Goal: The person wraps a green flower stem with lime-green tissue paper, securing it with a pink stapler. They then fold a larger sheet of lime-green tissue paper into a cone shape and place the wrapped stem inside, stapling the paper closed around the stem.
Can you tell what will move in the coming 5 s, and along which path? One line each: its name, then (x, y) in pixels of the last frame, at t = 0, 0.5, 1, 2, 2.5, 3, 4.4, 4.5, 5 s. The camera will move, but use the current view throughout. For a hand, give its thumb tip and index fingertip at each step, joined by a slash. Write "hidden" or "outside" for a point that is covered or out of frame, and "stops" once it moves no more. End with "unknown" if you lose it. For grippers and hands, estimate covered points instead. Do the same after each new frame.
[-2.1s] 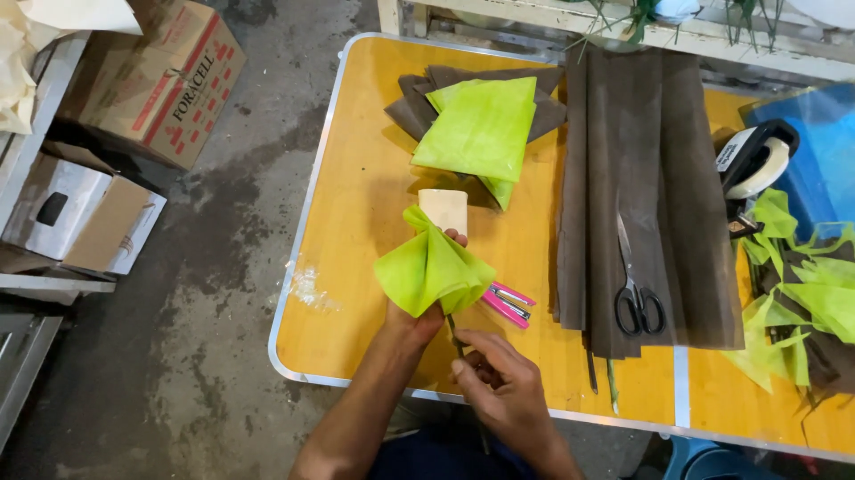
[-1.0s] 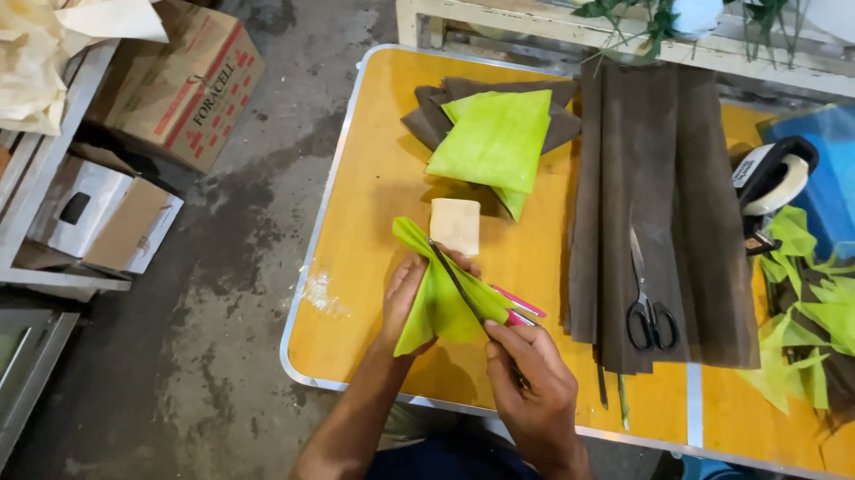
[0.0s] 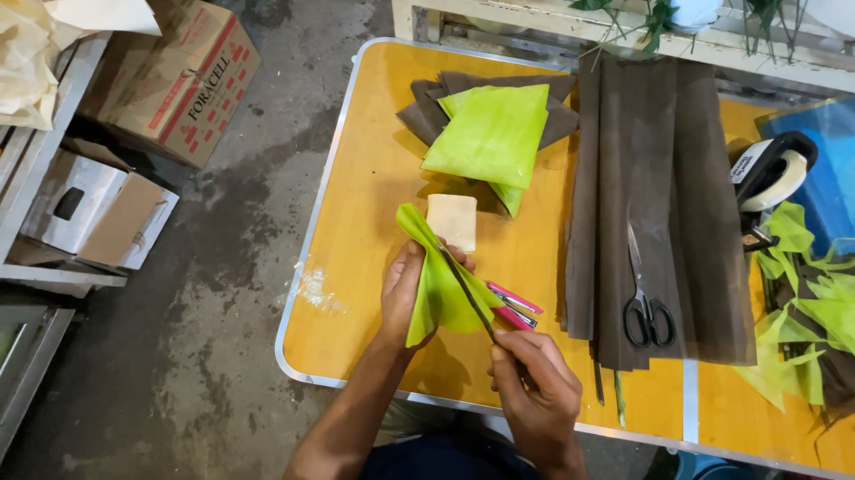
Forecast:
folded lime-green tissue cone: (441, 283) (436, 283) (435, 281) (434, 278) (437, 280) (460, 299) (475, 285) stops
dark green flower stem: (486, 324) (489, 324) (487, 324) (485, 328) (484, 330) (495, 352) (485, 375) (485, 375) (476, 345)
left hand: (416, 243)/(441, 247) (415, 243)/(438, 248) (413, 244)/(438, 248) (401, 240)/(434, 246) (405, 244)/(442, 249) (434, 262)/(464, 269) (454, 239)/(464, 238) (455, 238)/(465, 243) (447, 232)/(462, 240)
right hand: (495, 352)/(495, 334) (498, 349)/(498, 333) (498, 354)/(497, 336) (492, 352)/(494, 334) (483, 346)/(485, 329) (468, 344)/(478, 331) (469, 315)/(475, 322) (471, 315)/(475, 327) (476, 356)/(473, 352)

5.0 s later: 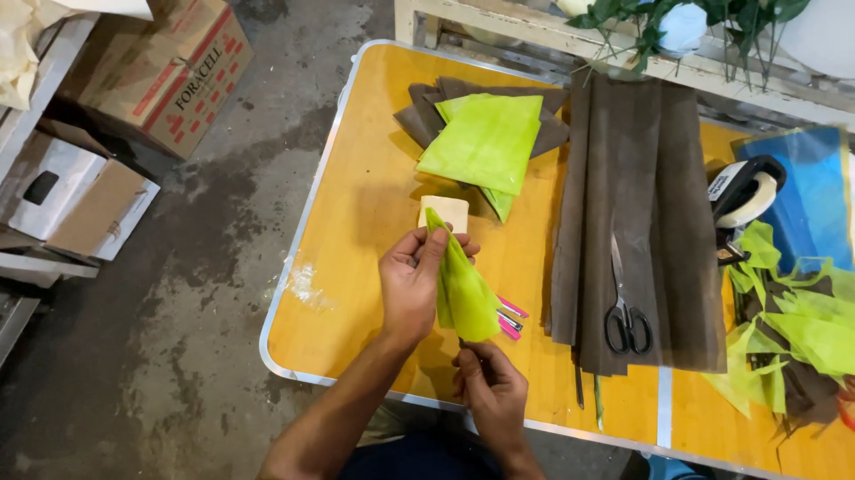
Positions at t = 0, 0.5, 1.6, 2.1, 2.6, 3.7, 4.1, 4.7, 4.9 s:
folded lime-green tissue cone: (462, 284) (466, 285) (461, 278) (460, 280) (466, 310) (458, 321) (458, 292) (453, 285) (453, 292)
dark green flower stem: (462, 345) (462, 343) (468, 354) (466, 354) (457, 380) (431, 379) (441, 360) (443, 351) (444, 361)
left hand: (441, 231)/(455, 240) (454, 242)/(462, 244) (438, 251)/(458, 263) (442, 245)/(453, 245) (458, 254)/(464, 263) (463, 278)/(465, 277) (443, 252)/(446, 257) (427, 244)/(436, 249) (433, 249)/(436, 254)
right hand: (462, 356)/(459, 352) (460, 362)/(457, 353) (467, 296)/(482, 283) (467, 296)/(491, 277) (470, 301)/(481, 266) (463, 296)/(455, 302) (449, 332)/(448, 315) (444, 342)/(441, 335) (515, 315)/(494, 296)

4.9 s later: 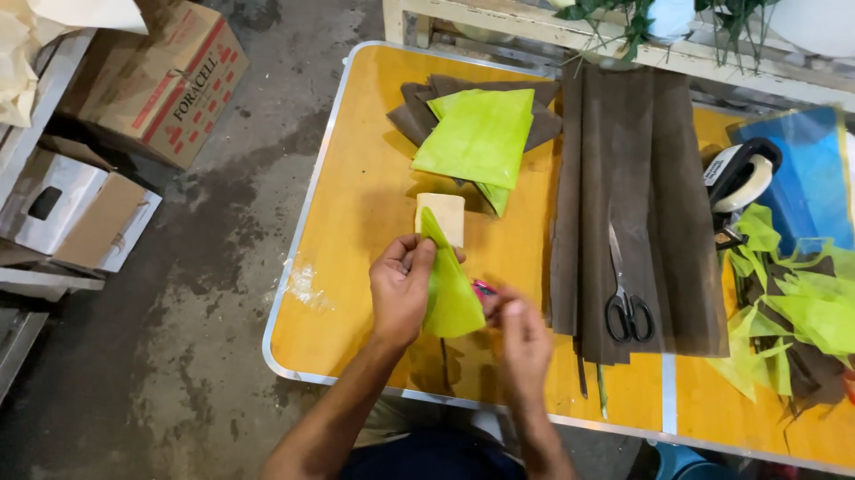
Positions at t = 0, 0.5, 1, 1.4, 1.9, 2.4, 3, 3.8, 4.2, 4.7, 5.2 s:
folded lime-green tissue cone: (450, 284) (470, 335) (456, 324) (452, 321) (457, 311) (465, 318) (472, 324) (453, 295) (460, 252) (465, 249) (483, 274)
dark green flower stem: (444, 352) (425, 381) (402, 377) (385, 391) (425, 309) (433, 316) (437, 320) (444, 357) (466, 333) (464, 305) (488, 300)
pink stapler: (485, 291) (493, 291) (498, 292) (537, 272) (510, 286) (512, 283) (518, 284) (492, 265) (513, 266) stops
left hand: (429, 241)/(432, 247) (472, 293)/(475, 291) (469, 293)/(466, 294) (458, 287)/(456, 292) (456, 284)/(457, 290) (465, 295)/(467, 297) (472, 297)/(473, 301) (443, 263)/(439, 260) (463, 242)/(455, 236) (474, 261)/(463, 254) (471, 251)/(467, 245)
right hand: (513, 304)/(492, 286) (482, 282)/(480, 291) (478, 303)/(494, 271) (543, 279)/(549, 251) (505, 297)/(511, 268) (505, 296)/(503, 271) (507, 294)/(506, 274) (504, 274)/(513, 250) (458, 289)/(492, 231) (467, 300)/(503, 249) (472, 299)/(532, 234)

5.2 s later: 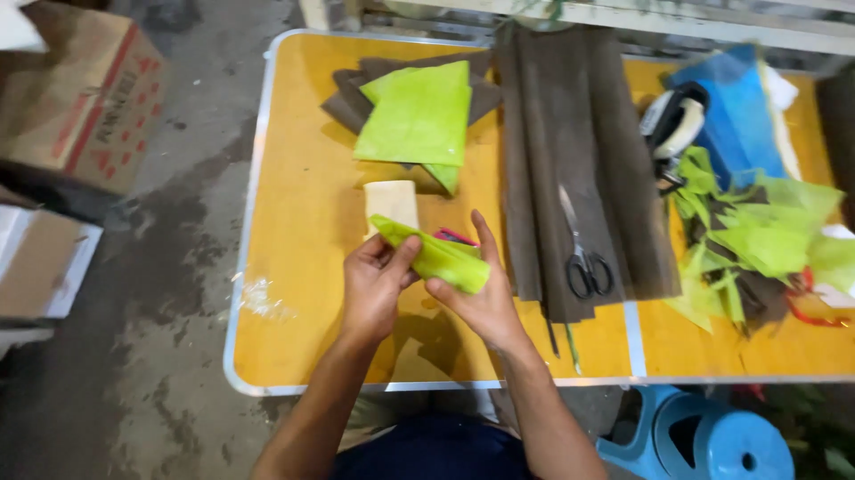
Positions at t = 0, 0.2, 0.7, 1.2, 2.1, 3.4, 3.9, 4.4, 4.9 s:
folded lime-green tissue cone: (436, 257) (436, 251) (420, 234) (399, 238) (385, 284) (342, 287) (341, 299) (427, 356) (444, 325)
dark green flower stem: (445, 282) (454, 278) (477, 269) (455, 267) (433, 282) (431, 268) (434, 276) (461, 312) (481, 286)
left hand: (420, 236)/(416, 231) (413, 234)/(410, 229) (440, 245)/(431, 253) (422, 242)/(413, 245) (423, 284)/(428, 274) (427, 272)/(421, 269) (430, 280)/(426, 281) (443, 320)/(444, 320) (459, 275)/(456, 277)
right hand: (427, 284)/(478, 210) (453, 281)/(495, 212) (460, 280)/(501, 228) (458, 272)/(454, 264) (439, 283)/(436, 277) (431, 273)/(432, 262) (447, 274)/(438, 274) (456, 310)/(455, 316) (470, 278)/(464, 269)

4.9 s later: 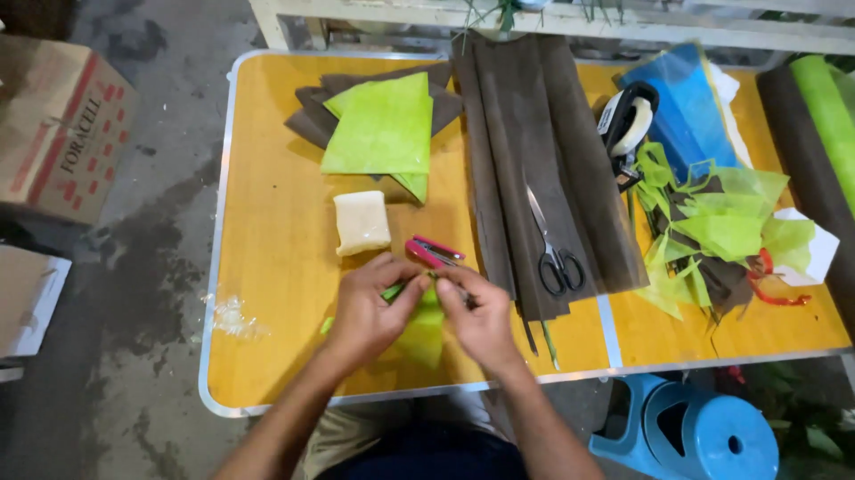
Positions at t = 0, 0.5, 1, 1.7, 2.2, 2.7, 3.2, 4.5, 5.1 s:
folded lime-green tissue cone: (417, 328) (435, 323) (429, 306) (435, 305) (401, 290) (363, 296) (351, 310) (348, 267) (348, 276)
dark green flower stem: (452, 288) (484, 264) (684, 267) (653, 257) (656, 273) stops
left hand: (429, 278)/(426, 280) (433, 280)/(430, 276) (411, 273)/(415, 273) (407, 276)/(412, 278) (380, 257)/(390, 257) (359, 277)/(331, 265) (323, 281)/(336, 268) (346, 244)/(344, 237) (349, 259)/(351, 250)
right hand: (442, 281)/(435, 272) (487, 283)/(502, 247) (696, 283)/(698, 281) (649, 282)/(655, 278) (431, 387)/(497, 259) (404, 290)/(416, 247) (372, 300)/(371, 290) (381, 277)/(386, 266) (412, 262)/(406, 259)

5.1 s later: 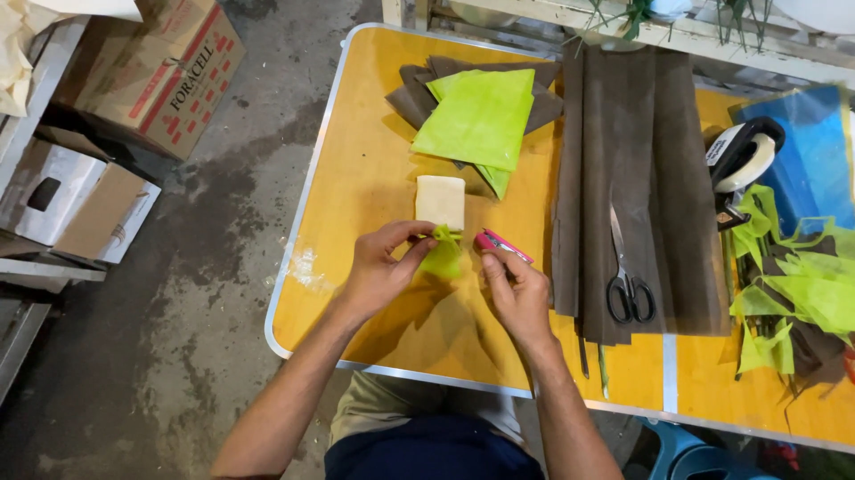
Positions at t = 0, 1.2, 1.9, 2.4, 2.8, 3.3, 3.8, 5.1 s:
folded lime-green tissue cone: (442, 253) (446, 267) (389, 260) (380, 255) (391, 256) stops
flat lime-green tissue sheet: (476, 120) (476, 120) (476, 120) (477, 129) (522, 119) (514, 160) (482, 286) (459, 326)
left hand: (431, 239)/(436, 230) (440, 261)/(442, 244) (385, 248)/(378, 228) (391, 254)/(385, 230) (404, 283)/(398, 238) (445, 165)/(433, 150) (461, 280)/(458, 277) (433, 334)/(435, 299)
right hand: (488, 256)/(482, 251) (500, 249)/(499, 229) (479, 218)/(484, 207) (508, 157)/(520, 156) (560, 153)/(564, 148) (561, 185)/(567, 171) (559, 289)/(552, 274) (511, 340)/(502, 313)

